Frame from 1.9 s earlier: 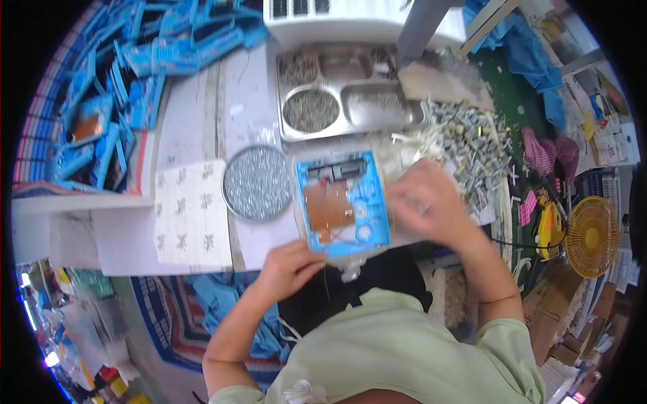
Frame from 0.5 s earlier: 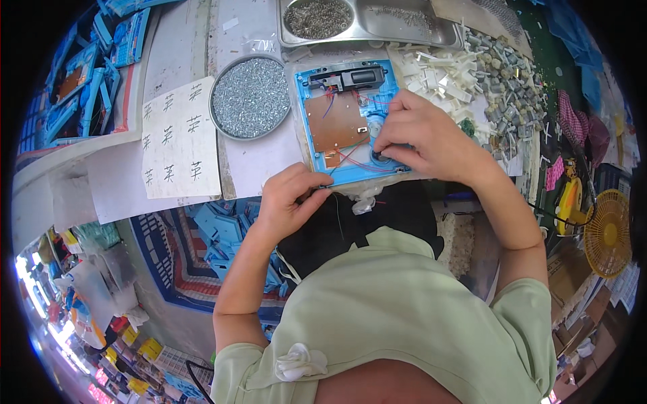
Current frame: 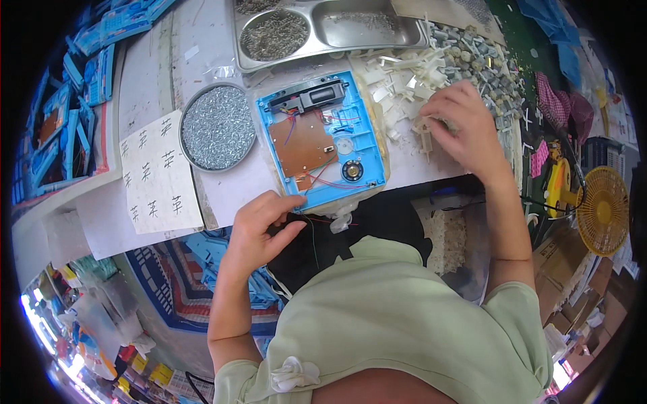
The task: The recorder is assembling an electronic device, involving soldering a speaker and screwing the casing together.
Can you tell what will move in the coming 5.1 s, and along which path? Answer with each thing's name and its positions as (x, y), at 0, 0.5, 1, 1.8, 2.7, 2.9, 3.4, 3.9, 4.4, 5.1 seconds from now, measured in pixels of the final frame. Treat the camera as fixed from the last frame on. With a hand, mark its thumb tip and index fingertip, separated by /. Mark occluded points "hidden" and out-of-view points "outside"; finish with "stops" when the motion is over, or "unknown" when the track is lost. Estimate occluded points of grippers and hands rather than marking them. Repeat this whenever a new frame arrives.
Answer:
white plastic slider piece: hidden hidden (460, 101) (402, 185) (428, 174) (437, 169) (430, 171) (374, 140) (357, 142) (360, 143)
small metal coil spring: hidden hidden hidden (348, 173) (399, 172) (407, 166) (401, 168) (351, 141) (338, 147) hidden
left hand: (299, 224)/(301, 202) (325, 98)/(331, 87) (382, 34)/(379, 30) (339, 181)/(341, 161) (347, 144)/(347, 131) (346, 149)/(349, 137) (342, 158)/(341, 152) (318, 132)/(317, 123) (327, 132)/(324, 123) (322, 133)/(321, 118)
right hand: (435, 122)/(428, 112) (421, 115)/(421, 105) (454, 113)/(460, 98) (399, 203)/(397, 170) (424, 189)/(426, 164) (430, 186)/(435, 162) (428, 188)/(430, 163) (389, 150)/(387, 132) (376, 149)/(370, 131) (393, 133)/(390, 115)

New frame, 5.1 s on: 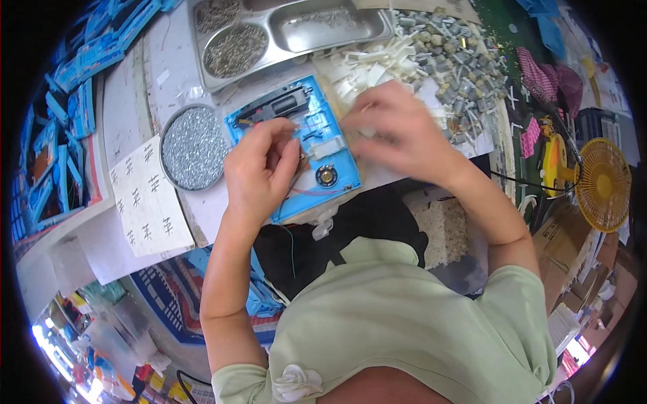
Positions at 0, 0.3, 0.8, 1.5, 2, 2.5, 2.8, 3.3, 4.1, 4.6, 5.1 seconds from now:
small silver motor: hidden hidden (422, 108) (462, 102) (465, 115) (431, 118) (419, 118) (367, 171) (368, 190) (359, 186) (373, 120)
left hand: (293, 142)/(289, 127) (327, 166)/(331, 145) (410, 110)/(399, 102) (437, 75)/(412, 80) outside (453, 57)/(455, 48) (345, 176)/(346, 162) (352, 196)/(343, 176) (346, 199)/(344, 194) (342, 194)/(336, 189) (323, 167)/(317, 142)
right hand: (365, 132)/(358, 114) (427, 93)/(422, 82) (426, 121)/(435, 105) (451, 119)/(461, 85) (457, 132)/(464, 98) (438, 127)/(427, 104) (431, 121)/(416, 101) (375, 188)/(349, 152) (364, 199)/(355, 170) (367, 193)/(363, 184) (378, 134)/(379, 112)

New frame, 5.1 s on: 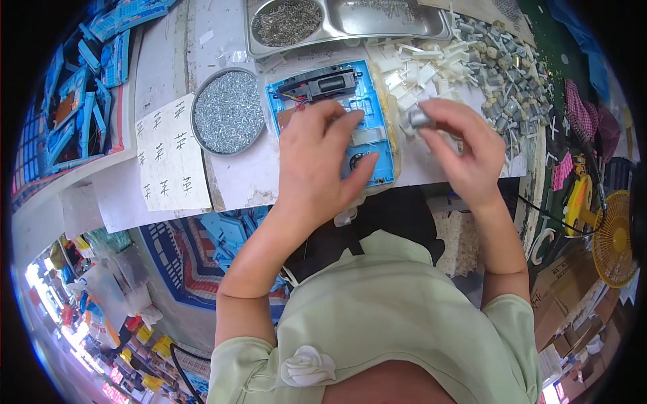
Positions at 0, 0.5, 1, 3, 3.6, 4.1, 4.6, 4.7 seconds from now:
small silver motor: (420, 117) (392, 100) (364, 105) (357, 103) (358, 108) (362, 108) stops
thin blue wire: hidden hidden hidden (340, 103) (339, 112) (344, 110) (352, 107) (353, 106)
left hand: (360, 154)/(359, 128) (322, 127)/(323, 117) (307, 121)/(303, 112) (334, 105)/(334, 95) (323, 115)/(323, 109) (326, 108)/(330, 102) (343, 105)/(343, 100) (345, 103)/(347, 98)
right hand: (421, 133)/(428, 111) (396, 113)/(400, 89) (376, 114)/(376, 96) (354, 108)/(356, 96) (364, 118)/(367, 107) (370, 121)/(375, 114) (347, 148)/(347, 140) (348, 148)/(348, 141)

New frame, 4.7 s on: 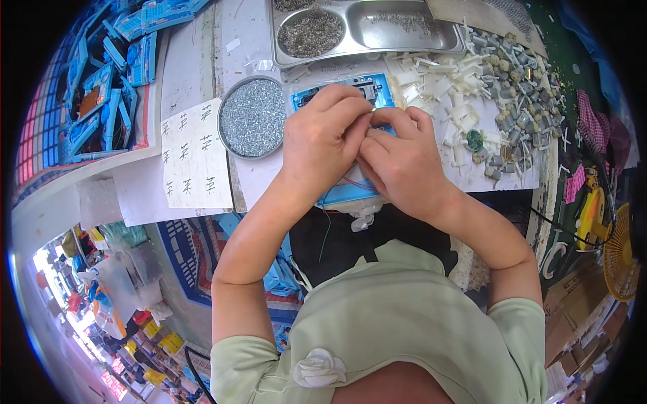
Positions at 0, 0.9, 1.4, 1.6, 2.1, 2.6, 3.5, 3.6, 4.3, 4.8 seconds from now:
black soldering iron: (597, 162) (605, 179) (570, 205) (495, 134) (447, 112) (439, 119) (461, 117) (464, 118) (460, 131) (455, 134)
left hand: (364, 114)/(366, 109) (372, 119)/(375, 112) (371, 122)/(371, 113) (370, 122)/(370, 113) (372, 125)/(373, 115) (370, 124)/(372, 112) (371, 123)/(372, 115) (372, 123)/(373, 116) (374, 130)/(375, 123) (375, 131)/(377, 122)
right hand: (366, 157)/(367, 150) (606, 175)/(602, 166) (572, 208)/(574, 190) (488, 162)/(506, 140) (437, 158)/(455, 135) (430, 163)/(446, 143) (449, 158)/(469, 138) (450, 160)/(470, 139) (443, 168)/(459, 147) (436, 172)/(452, 153)

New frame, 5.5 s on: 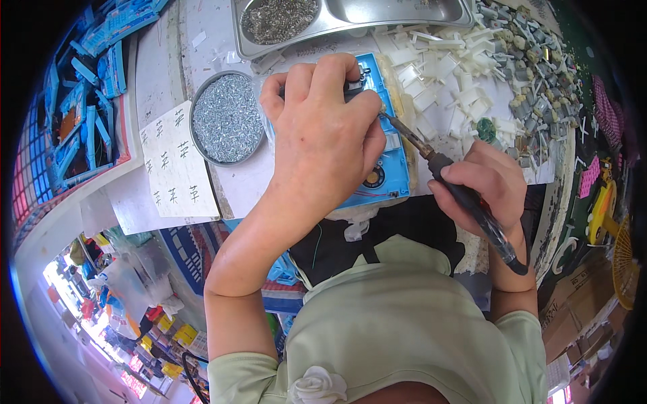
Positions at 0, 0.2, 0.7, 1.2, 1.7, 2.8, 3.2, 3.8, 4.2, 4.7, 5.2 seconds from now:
black soldering iron: (460, 190) (463, 188) (476, 182) (479, 181) (480, 178) (369, 75) (391, 98) (424, 167) (418, 166) (425, 169) (425, 156)
left hand: (367, 122)/(366, 117) (368, 121)/(367, 117) (367, 122)/(366, 113) (359, 128)/(355, 118) (338, 149)/(360, 130) (327, 116)/(328, 108) (321, 115)/(316, 111) (320, 110)/(316, 108) (323, 113)/(317, 109) (323, 113)/(317, 109) (321, 108)/(317, 108)
right hand: (433, 178)/(447, 167) (438, 177)/(454, 167) (449, 176)/(470, 160) (451, 174)/(473, 159) (453, 171)/(478, 155) (339, 101)/(328, 39) (361, 116)/(356, 68) (406, 168)/(408, 138) (402, 166)/(397, 142) (411, 165)/(404, 146) (410, 158)/(402, 132)

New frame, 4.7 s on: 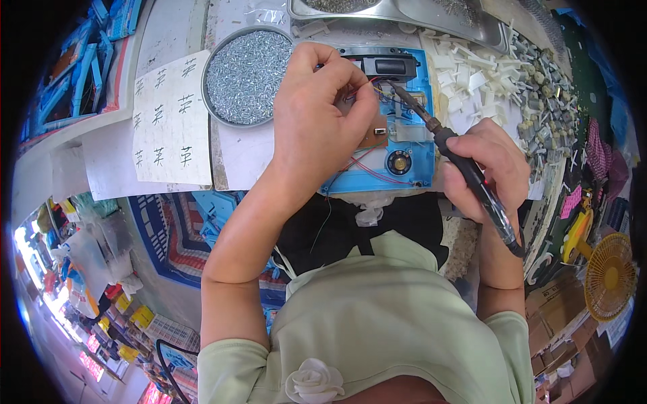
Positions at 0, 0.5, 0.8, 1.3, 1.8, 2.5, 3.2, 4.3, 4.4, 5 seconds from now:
black soldering iron: (462, 164) (461, 153) (459, 150) (462, 147) (483, 170) (513, 170) (518, 169) (481, 207) (479, 205) (483, 194)
short red wire: (371, 81) (366, 86) (364, 88) (364, 87) (364, 87) (357, 83) stops
pair of long red wires: (374, 173) (374, 173) (374, 173) (374, 173) (374, 173) hidden hidden (392, 154) stops
left hand: (364, 92)/(360, 86) (362, 87)/(359, 86) (364, 87)/(360, 86) (368, 91)/(360, 88) (369, 90)/(359, 87) (397, 144)/(404, 129) (409, 128)/(411, 120) (381, 151)/(386, 144) (382, 152)/(387, 145) (379, 149)/(393, 143)
right hand: (445, 159)/(452, 139) (444, 153)/(447, 127) (443, 150)/(446, 124) (440, 149)/(448, 117) (465, 170)/(479, 139) (498, 167)/(515, 143) (502, 165)/(519, 142) (468, 210)/(475, 185) (465, 212)/(471, 184) (467, 193)/(469, 171)

